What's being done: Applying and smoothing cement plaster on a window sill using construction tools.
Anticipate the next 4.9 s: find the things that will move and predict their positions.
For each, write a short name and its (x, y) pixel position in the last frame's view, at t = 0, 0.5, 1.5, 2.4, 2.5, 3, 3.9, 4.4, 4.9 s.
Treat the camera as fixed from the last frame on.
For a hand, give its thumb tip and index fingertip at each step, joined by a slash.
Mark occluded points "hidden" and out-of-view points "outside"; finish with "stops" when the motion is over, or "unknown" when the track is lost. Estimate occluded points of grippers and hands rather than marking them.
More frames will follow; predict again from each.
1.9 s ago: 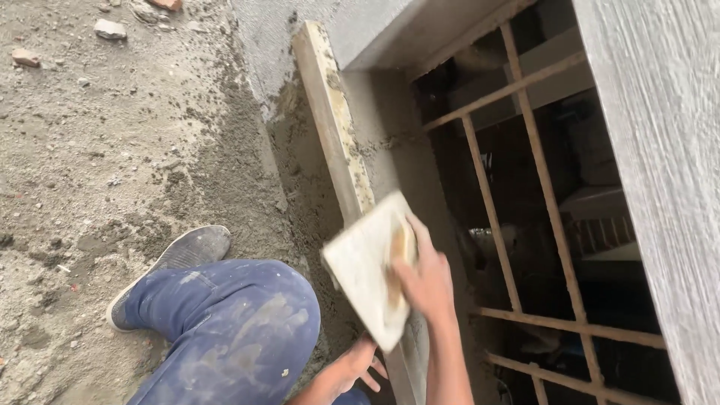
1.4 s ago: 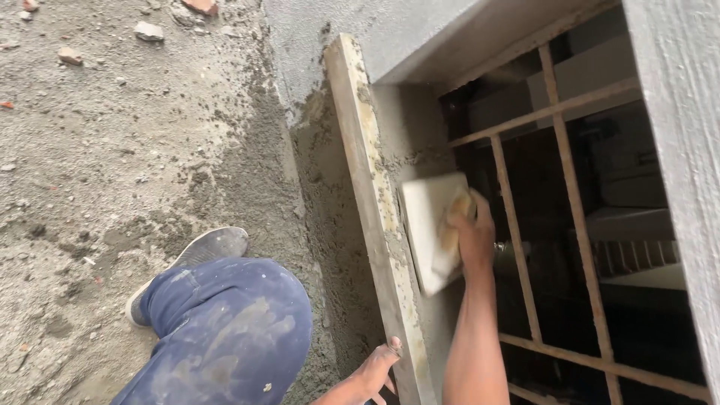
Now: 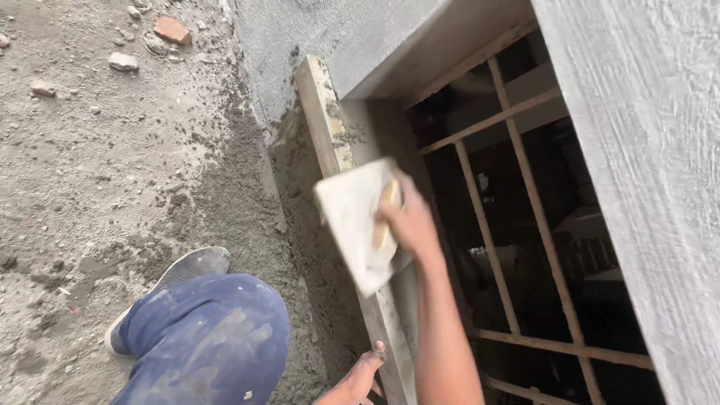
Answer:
white plastering float with wooden handle: (364, 223) (442, 389) (405, 277) (429, 289) (427, 266) (421, 284) (436, 256) (426, 218) (444, 393)
left hand: (379, 344)/(383, 353) (386, 344)/(390, 356) (386, 347)/(385, 345) (389, 335)/(394, 349) (389, 334)/(394, 348) (386, 329)/(394, 344) (395, 349)/(399, 341) (396, 332)/(393, 339) (388, 330)/(385, 332)
right hand: (381, 211)/(396, 172) (450, 384)/(471, 345) (414, 277)/(430, 232) (435, 286)/(459, 252) (435, 263)/(458, 229) (423, 280)/(450, 247) (443, 250)/(461, 215) (434, 212)/(449, 181) (453, 383)/(475, 355)

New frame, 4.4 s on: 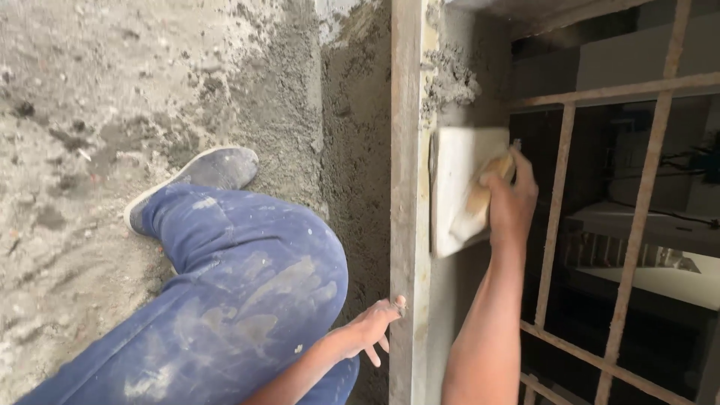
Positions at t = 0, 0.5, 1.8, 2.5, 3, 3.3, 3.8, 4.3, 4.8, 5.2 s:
white plastering float with wooden handle: (471, 188) (435, 371) (453, 289) (441, 266) (459, 183) (435, 297) (433, 350) (464, 113) (448, 186) (420, 369)
left hand: (402, 301)/(394, 305) (393, 296)/(387, 296) (399, 286)/(395, 295) (387, 309)/(383, 311) (385, 312)/(379, 311) (384, 309)/(382, 306) (395, 302)/(397, 310) (387, 296)/(379, 309) (387, 297)/(381, 298) (392, 292)/(389, 303)
right hand: (485, 182)/(511, 150) (448, 364)/(476, 342) (462, 272)/(495, 253) (447, 267)/(486, 229) (470, 184)/(498, 151) (440, 288)/(474, 262) (440, 346)/(472, 313) (481, 110)/(504, 77) (460, 179)/(485, 146) (433, 373)/(462, 337)

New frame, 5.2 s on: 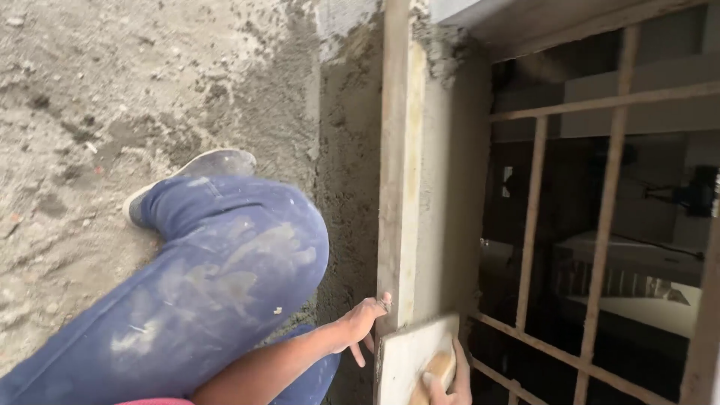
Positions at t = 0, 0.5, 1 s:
white plastering float with wooden handle: (417, 366) (444, 155) (436, 147)
left hand: (391, 290)/(386, 303) (379, 291)/(373, 301) (375, 300)/(369, 305)
right hand: (430, 368)/(457, 334) (459, 149)/(479, 120) (448, 136)/(463, 116)

